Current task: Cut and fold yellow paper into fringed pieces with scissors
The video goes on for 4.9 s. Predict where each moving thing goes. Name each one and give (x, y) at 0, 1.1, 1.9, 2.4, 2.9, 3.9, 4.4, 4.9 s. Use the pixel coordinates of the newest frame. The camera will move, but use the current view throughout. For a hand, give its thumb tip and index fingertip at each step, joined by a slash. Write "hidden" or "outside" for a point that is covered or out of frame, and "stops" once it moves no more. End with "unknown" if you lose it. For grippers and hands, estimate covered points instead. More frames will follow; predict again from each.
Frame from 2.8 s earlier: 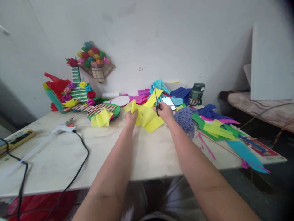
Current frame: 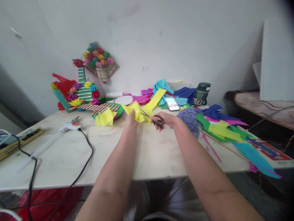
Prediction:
black-handled scissors: (153, 118) (147, 118) (146, 118) (146, 118) (147, 118) (149, 116) (149, 116) (152, 115)
right hand: (150, 117)/(152, 123) (143, 116)/(144, 120) (142, 116)/(144, 121) (141, 117)/(145, 121) (143, 114)/(145, 120) (144, 115)/(148, 119) (147, 113)/(146, 118) (153, 114)/(148, 117)

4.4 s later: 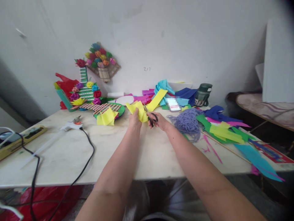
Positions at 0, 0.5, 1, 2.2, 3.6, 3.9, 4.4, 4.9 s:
black-handled scissors: (150, 117) (153, 115) (156, 115) (149, 115) (149, 114) stops
right hand: (148, 114)/(147, 118) (154, 115)/(149, 117) (157, 112)/(152, 118) (145, 111)/(147, 114) (145, 110)/(148, 112) (145, 110)/(149, 111) (147, 110)/(149, 110) (149, 109)/(150, 109)

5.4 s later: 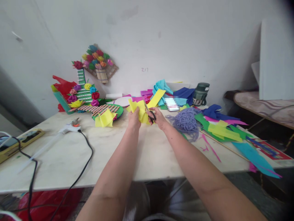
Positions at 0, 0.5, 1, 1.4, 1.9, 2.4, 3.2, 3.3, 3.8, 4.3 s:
black-handled scissors: (149, 113) (150, 113) (150, 112) (152, 112) (152, 111) (153, 110) (152, 119) (151, 120) (153, 124) (153, 124)
long yellow paper strip: (145, 118) (146, 119) (146, 119) (146, 119) (146, 119) (148, 120) (143, 125) stops
right hand: (147, 111)/(149, 109) (147, 111)/(150, 108) (145, 111)/(150, 108) (148, 109)/(150, 108) (149, 108)/(151, 105) (152, 107)/(151, 106) (153, 123)/(155, 118) (153, 119)/(154, 118) (148, 117)/(145, 116) (147, 117)/(147, 118)

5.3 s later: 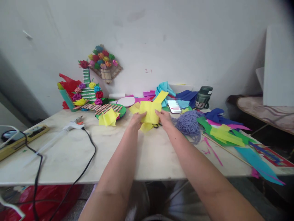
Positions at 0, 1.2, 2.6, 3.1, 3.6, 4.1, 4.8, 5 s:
black-handled scissors: (156, 125) (156, 125) (156, 125) (154, 121) (154, 121) (164, 124) hidden hidden
yellow paper piece: (149, 112) (110, 109) (109, 116) stops
yellow paper piece: (154, 112) (151, 114) (148, 113) (142, 113) (142, 115) (141, 116) (138, 114) (136, 113)
long yellow paper strip: (147, 126) (147, 126) (147, 126) (147, 126) (147, 126) (147, 126) (152, 119) (152, 119)
left hand: (148, 113)/(147, 110) (103, 105)/(103, 108) (144, 111)/(144, 112) (137, 113)/(138, 111) (137, 114)/(138, 112) (137, 115)/(137, 112) (135, 114)/(134, 111) (134, 114)/(134, 111)

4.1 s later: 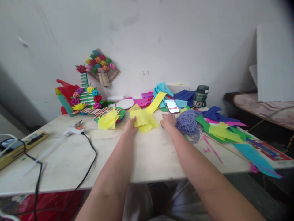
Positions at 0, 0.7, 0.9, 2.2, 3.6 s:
long yellow paper strip: (148, 126) (151, 120) stops
left hand: (136, 117)/(136, 114) (134, 116)/(133, 113) (133, 116)/(133, 113) (138, 115)/(142, 115) (133, 117)/(132, 118)
right hand: (163, 120)/(163, 117) (160, 123)/(158, 122) (159, 121)/(155, 116) (146, 126)/(143, 125) (161, 117)/(161, 117)

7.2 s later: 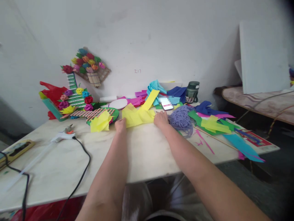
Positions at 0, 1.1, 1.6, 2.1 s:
right hand: (154, 118)/(155, 118) (146, 121)/(144, 117) (153, 114)/(155, 110) (143, 119)/(142, 114)

